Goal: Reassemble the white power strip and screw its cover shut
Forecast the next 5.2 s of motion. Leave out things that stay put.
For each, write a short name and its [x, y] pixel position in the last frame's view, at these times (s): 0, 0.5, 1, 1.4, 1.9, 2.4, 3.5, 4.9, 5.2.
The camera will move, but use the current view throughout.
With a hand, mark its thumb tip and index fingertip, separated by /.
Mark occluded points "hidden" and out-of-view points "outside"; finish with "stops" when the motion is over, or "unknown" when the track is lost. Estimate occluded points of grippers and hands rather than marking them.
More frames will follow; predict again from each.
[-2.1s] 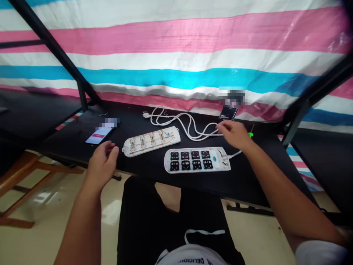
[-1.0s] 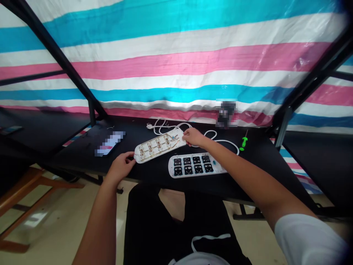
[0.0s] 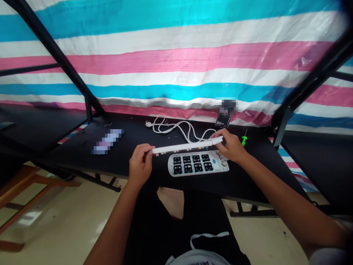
white power strip back cover: [187, 146] [198, 156] [197, 162] [197, 162] [197, 162] [197, 162] [201, 162] [203, 157] [204, 157]
left hand: [152, 151]/[154, 149] [162, 159]/[167, 156] [164, 165]/[169, 162] [164, 165]/[169, 162] [164, 165]/[169, 163] [164, 165]/[169, 162] [184, 175]/[186, 152] [184, 171]/[183, 143] [184, 171]/[183, 142]
right hand: [216, 142]/[214, 138] [228, 150]/[223, 148] [233, 148]/[231, 146] [224, 126]/[229, 122] [224, 125]/[229, 122] [209, 156]/[214, 150] [227, 174]/[214, 153] [233, 169]/[224, 141] [233, 169]/[224, 141]

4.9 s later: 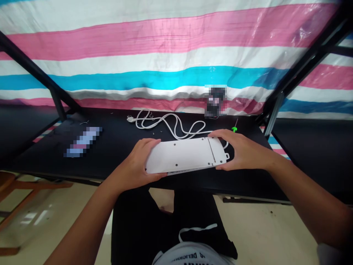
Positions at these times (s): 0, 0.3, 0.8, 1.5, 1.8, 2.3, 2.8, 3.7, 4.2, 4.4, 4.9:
white power strip back cover: [186, 155] [186, 155] [185, 156] [186, 159] [182, 137] [178, 133] [186, 156] [184, 160] stops
green and black screwdriver: [234, 129] [234, 129] [234, 129] [234, 129] [234, 129] [234, 129] [234, 129] [234, 129] [234, 129] [234, 129] [262, 109]
left hand: [165, 172]/[162, 141] [164, 173]/[161, 141] [166, 174]/[162, 144] [171, 175]/[167, 148] [163, 156]/[159, 129] [159, 149]/[155, 121] [171, 172]/[167, 144] [168, 177]/[163, 149] [166, 175]/[163, 149] [167, 175]/[163, 150] [168, 180]/[164, 153]
right hand: [218, 166]/[208, 137] [218, 166]/[209, 137] [212, 167]/[206, 139] [210, 168]/[203, 144] [205, 148]/[201, 125] [202, 144]/[196, 123] [209, 166]/[201, 145] [209, 168]/[198, 147] [206, 156]/[202, 140] [225, 130]/[231, 124] [259, 115]/[267, 109]

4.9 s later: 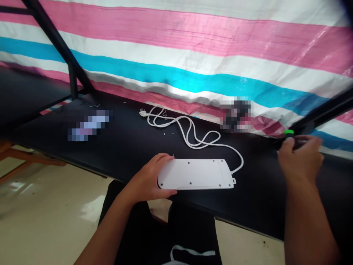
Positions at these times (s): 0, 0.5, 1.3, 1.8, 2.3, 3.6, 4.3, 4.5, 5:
white power strip back cover: [195, 174] [195, 181] [195, 181] [197, 180] [196, 180] [193, 180] [190, 181] [189, 179] [188, 178]
green and black screwdriver: [290, 135] [217, 151] [203, 159] [227, 154] [231, 167] [247, 163] [251, 161] [248, 154] [232, 148]
left hand: [173, 191]/[174, 159] [172, 201]/[172, 166] [174, 200]/[173, 166] [171, 198]/[167, 162] [170, 197]/[167, 166] [167, 193]/[166, 165] [165, 191]/[165, 164] [161, 189]/[161, 163] [165, 189]/[169, 160]
right hand: [287, 140]/[297, 136] [228, 151]/[227, 148] [214, 161]/[212, 157] [243, 146]/[240, 150] [241, 152]/[240, 155] [253, 146]/[253, 151] [259, 144]/[260, 148] [259, 139]/[256, 145] [247, 137]/[242, 144]

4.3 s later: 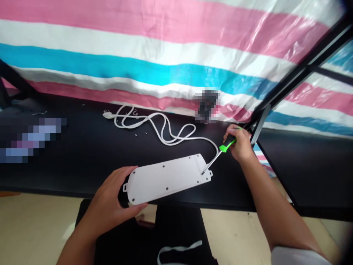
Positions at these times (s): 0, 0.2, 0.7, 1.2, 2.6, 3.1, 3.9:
white power strip back cover: [168, 180] [167, 177] [166, 177] [162, 171] [164, 170] [161, 170] [146, 179]
green and black screwdriver: [223, 148] [220, 142] [206, 138] [206, 138] [193, 138] [192, 137] [170, 136]
left hand: [142, 196]/[138, 168] [137, 195]/[134, 167] [142, 194]/[142, 162] [143, 187]/[144, 157] [198, 182]/[194, 158] [180, 183]/[180, 152] [164, 196]/[165, 159]
right hand: [228, 131]/[229, 134] [227, 126]/[226, 132] [217, 126]/[215, 133] [218, 126]/[216, 133] [203, 133]/[203, 137] [203, 134]/[202, 138] [177, 133]/[179, 135]

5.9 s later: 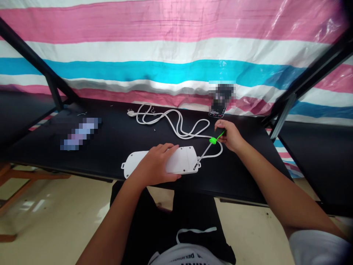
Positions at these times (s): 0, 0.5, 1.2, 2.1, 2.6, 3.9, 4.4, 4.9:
white power strip back cover: [161, 163] [161, 163] [160, 163] [162, 163] [161, 163] [161, 163] [164, 163] [169, 163]
green and black screwdriver: [213, 141] [212, 142] [219, 136] [177, 129] [180, 127] [208, 132] [216, 126] [217, 127]
left hand: [177, 175]/[180, 147] [178, 174]/[179, 147] [177, 175]/[178, 147] [179, 177]/[179, 147] [179, 177]/[179, 147] [178, 176]/[179, 147] [157, 175]/[151, 143] [143, 178]/[142, 150]
right hand: [217, 127]/[218, 129] [217, 127]/[218, 129] [226, 121]/[227, 123] [184, 130]/[185, 128] [188, 126]/[189, 125] [219, 126]/[218, 122] [222, 117]/[225, 121] [224, 121]/[223, 122]

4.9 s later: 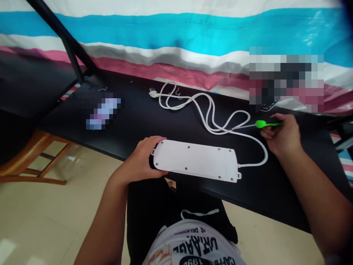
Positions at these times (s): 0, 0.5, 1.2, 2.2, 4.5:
white power strip back cover: [195, 160] [199, 162] [198, 156] [209, 150] [216, 151]
green and black screwdriver: [261, 124] [263, 124] [259, 120] [282, 124] [291, 126]
left hand: [166, 171]/[166, 140] [170, 176]/[171, 144] [183, 170]/[192, 141] [220, 174]/[230, 144] [232, 173]/[236, 148]
right hand: [275, 117]/[274, 120] [276, 118]/[274, 119] [276, 106]/[278, 118] [293, 100]/[290, 113] [303, 101]/[300, 113]

